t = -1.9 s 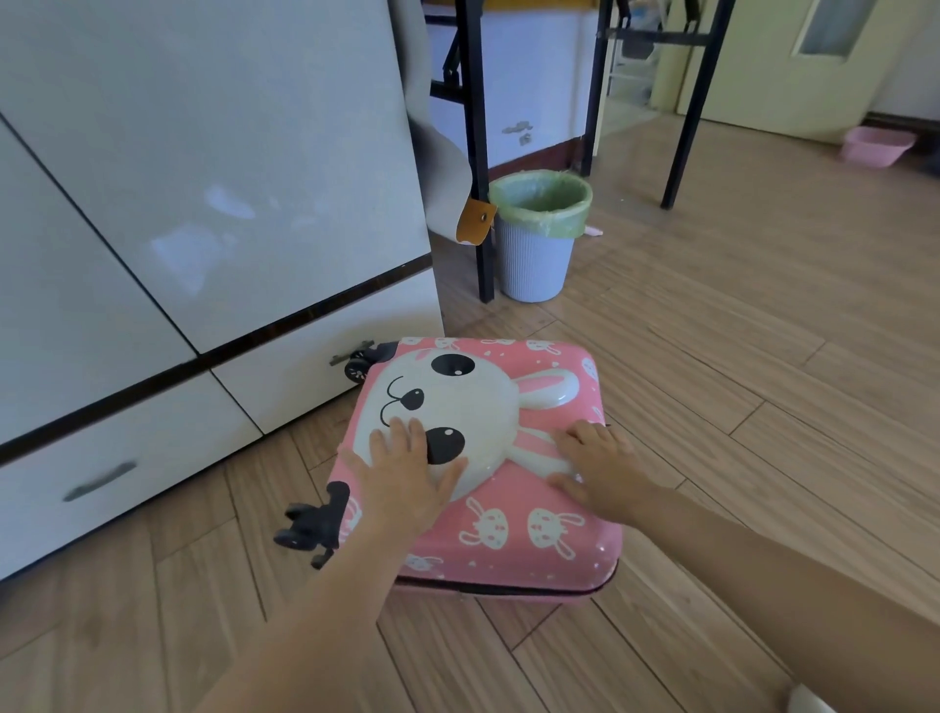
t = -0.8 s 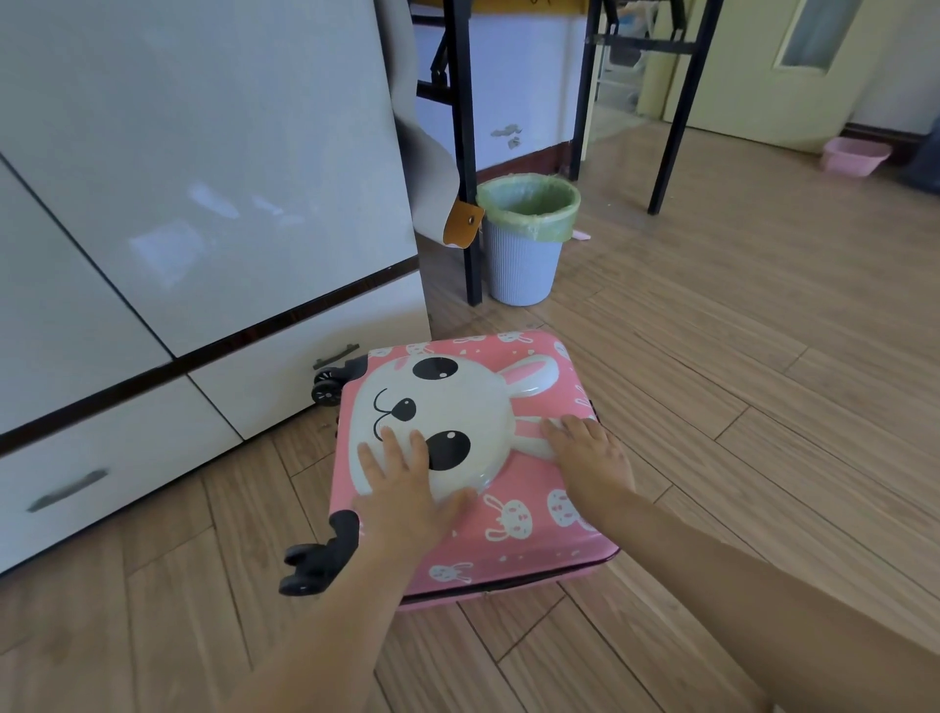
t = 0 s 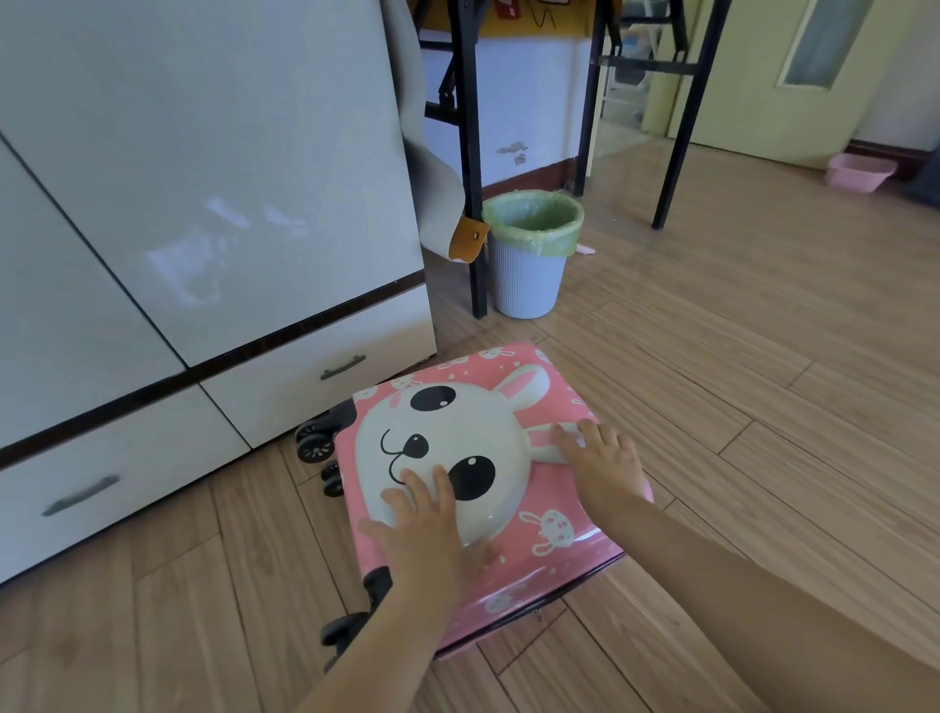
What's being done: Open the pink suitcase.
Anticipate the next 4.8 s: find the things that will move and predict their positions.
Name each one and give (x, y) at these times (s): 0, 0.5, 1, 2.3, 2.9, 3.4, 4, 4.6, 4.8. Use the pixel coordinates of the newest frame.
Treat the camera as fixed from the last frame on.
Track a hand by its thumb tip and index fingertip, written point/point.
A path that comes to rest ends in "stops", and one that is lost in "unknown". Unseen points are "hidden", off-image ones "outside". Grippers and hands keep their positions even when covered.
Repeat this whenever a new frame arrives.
left hand: (496, 536)/(432, 460) (493, 533)/(437, 459) (485, 531)/(436, 463) (485, 534)/(441, 464) (485, 535)/(442, 461) (452, 586)/(436, 516) (408, 698)/(413, 710) (456, 677)/(462, 670) (461, 686)/(466, 685)
right hand: (589, 466)/(557, 411) (580, 474)/(559, 421) (539, 540)/(549, 542) (534, 604)/(542, 615) (518, 644)/(520, 649) (504, 651)/(502, 642) (469, 664)/(477, 663) (467, 664)/(469, 697) (469, 655)/(474, 687)

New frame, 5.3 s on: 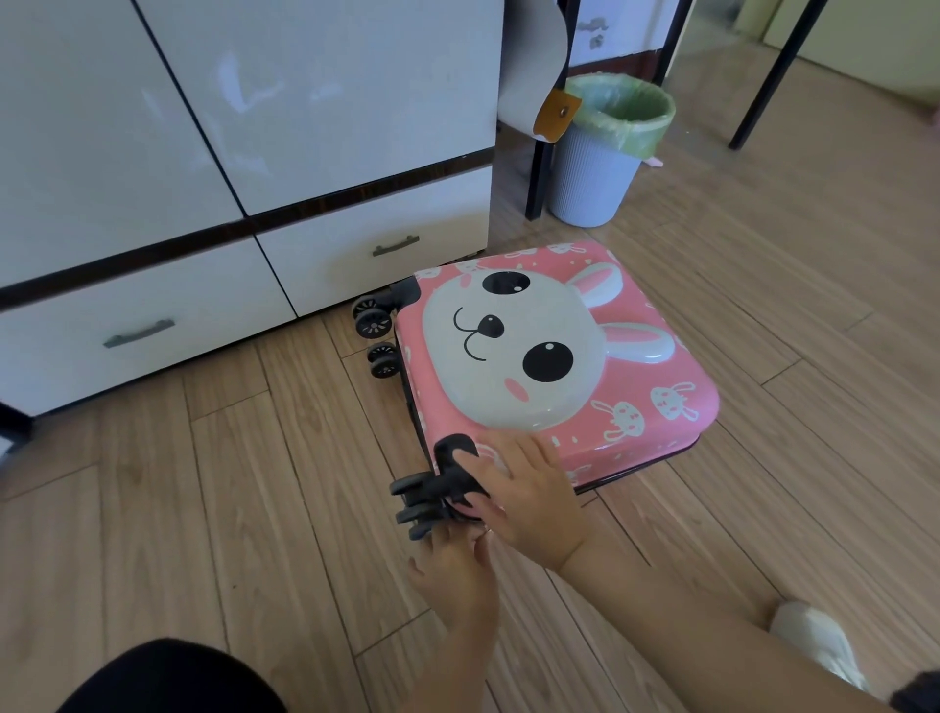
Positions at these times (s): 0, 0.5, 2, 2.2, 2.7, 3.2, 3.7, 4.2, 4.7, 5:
left hand: (504, 578)/(488, 558) (456, 545)/(452, 540) (394, 456)/(396, 457) (395, 438)/(394, 439) (393, 403)/(385, 399) (389, 395)/(383, 392) (391, 389)/(385, 388) (381, 356)/(378, 361) (370, 346)/(376, 353) (379, 344)/(386, 348)
right hand: (475, 483)/(467, 450) (479, 474)/(471, 439) (482, 476)/(473, 446) (481, 476)/(470, 445) (470, 488)/(463, 445) (460, 478)/(461, 430) (424, 414)/(438, 388) (429, 412)/(440, 385) (432, 407)/(441, 379) (437, 409)/(444, 384)

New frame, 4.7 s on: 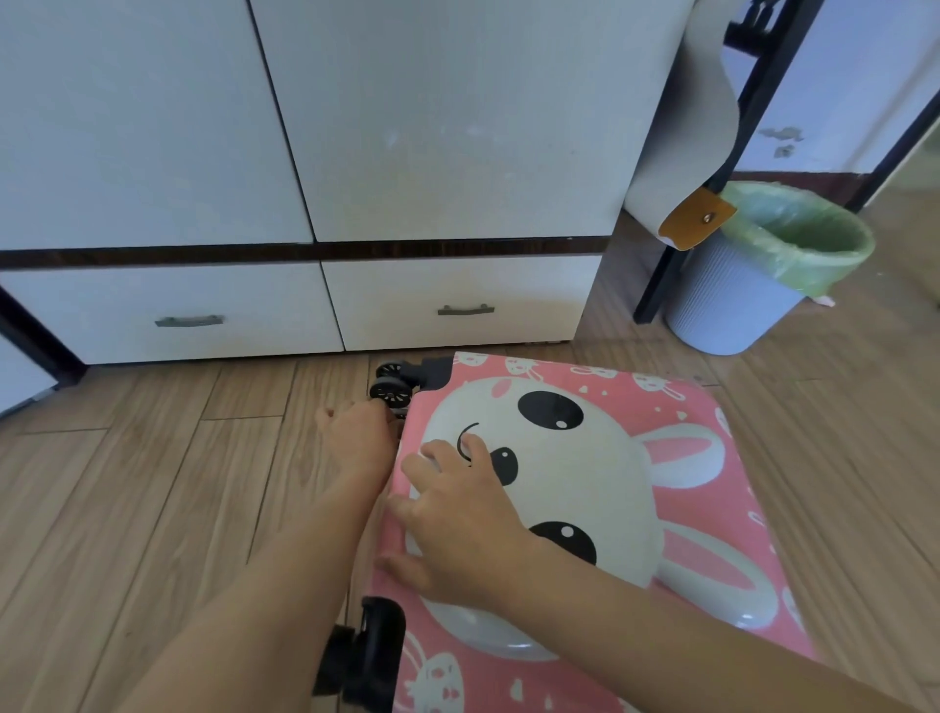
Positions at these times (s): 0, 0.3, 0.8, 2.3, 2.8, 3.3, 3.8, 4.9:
pink bunny suitcase: (576, 522) (576, 531) (582, 554) (578, 571) (587, 593) (591, 588) (584, 590) (575, 579)
left hand: (379, 417)/(383, 428) (385, 421)/(393, 427) (463, 456)/(469, 457) (574, 710)/(644, 562) (560, 669)/(650, 494) (577, 709)/(653, 510) outside/(635, 533) (549, 583)/(540, 477)
right hand: (384, 548)/(417, 507) (389, 552)/(419, 517) (451, 637)/(435, 509) outside/(594, 604) (665, 672)/(593, 587) outside/(630, 546) (716, 684)/(622, 548) (664, 687)/(602, 625)

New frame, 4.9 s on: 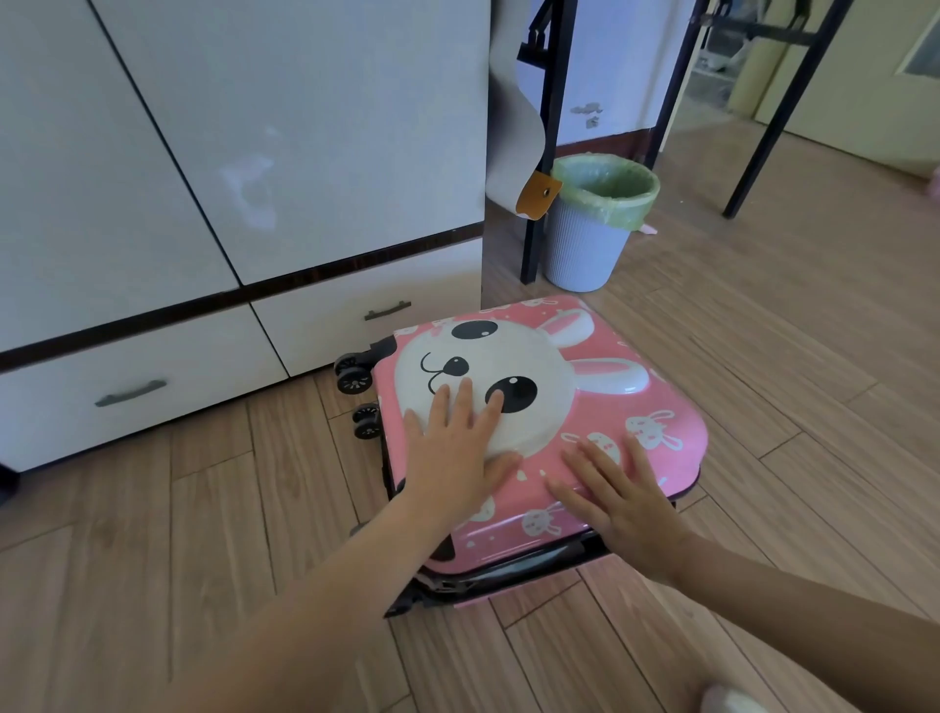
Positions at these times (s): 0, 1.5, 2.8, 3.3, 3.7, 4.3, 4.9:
pink bunny suitcase: (529, 444) (527, 441) (555, 454) (567, 469) (570, 471) (567, 484) (569, 480)
left hand: (514, 448)/(489, 395) (384, 451)/(385, 426) (377, 466)/(381, 463) (374, 501)/(370, 490) (361, 499)/(359, 490) (369, 469)/(371, 463) (396, 435)/(396, 439)
right hand: (597, 484)/(551, 460) (440, 485)/(429, 450) (407, 438)/(398, 408) (401, 452)/(410, 444) (382, 465)/(371, 440) (388, 512)/(365, 478) (396, 524)/(378, 485)

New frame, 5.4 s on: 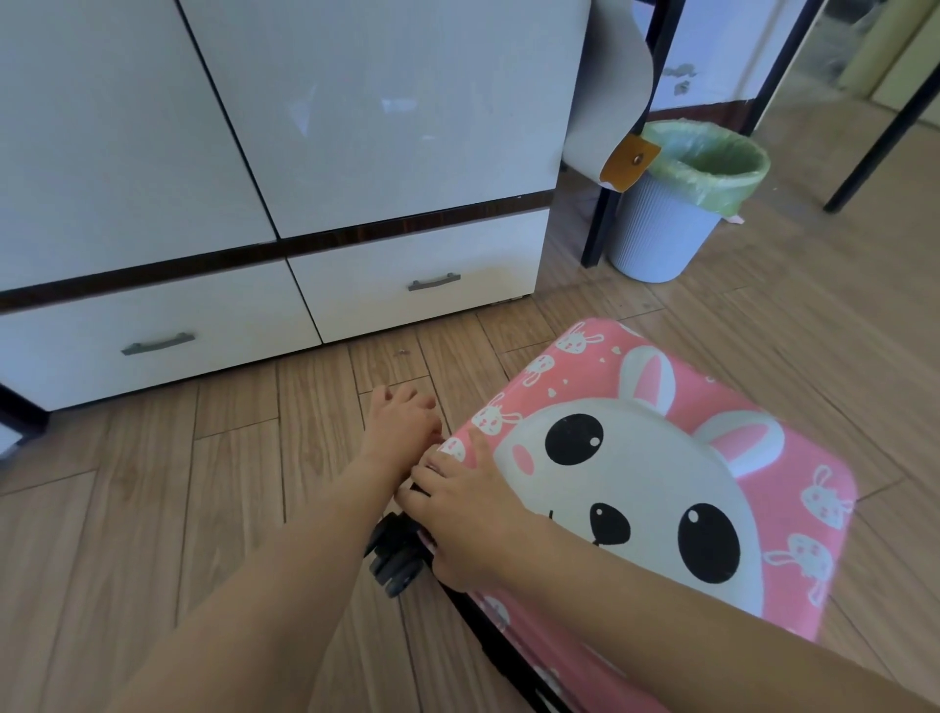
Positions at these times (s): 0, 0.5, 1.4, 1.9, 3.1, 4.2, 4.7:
pink bunny suitcase: (634, 512) (614, 526) (594, 525) (576, 484) (578, 485) (613, 486) (583, 438)
left hand: (436, 424)/(436, 428) (474, 391)/(485, 383) (721, 603)/(702, 442) (570, 539)/(578, 400) (623, 606)/(634, 483) (558, 363)/(574, 286) (498, 265)/(521, 190)
right hand: (429, 539)/(409, 487) (492, 532)/(480, 459) (697, 591)/(656, 446) (590, 552)/(578, 443) (591, 605)/(575, 604) (686, 317)/(624, 292) (618, 360)/(590, 323)

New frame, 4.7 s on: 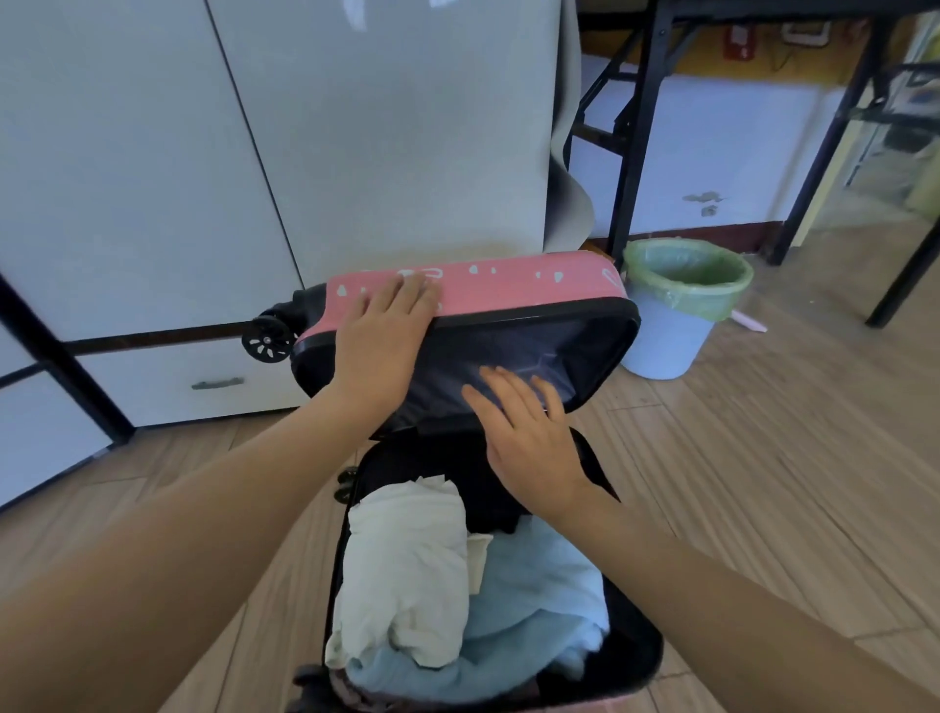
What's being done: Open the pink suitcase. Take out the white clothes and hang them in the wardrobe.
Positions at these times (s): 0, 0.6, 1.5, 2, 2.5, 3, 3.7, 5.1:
pink bunny suitcase: (477, 485) (465, 439) (451, 417) (454, 417) (471, 445) stops
white garment: (404, 573) (404, 573) (404, 573) (404, 573) (404, 573) (408, 594) (431, 519) outside
left hand: (403, 333)/(423, 284) (402, 277)/(415, 229) (396, 234)/(414, 218) (389, 240)/(409, 221) (447, 383)/(457, 358) (444, 478)/(433, 486) (442, 424)/(439, 425) outside
right hand: (503, 419)/(474, 384) (487, 392)/(477, 331) (459, 389)/(466, 337) (460, 392)/(466, 338) (482, 476)/(485, 439) (439, 491)/(454, 499) (444, 454)/(442, 460) outside

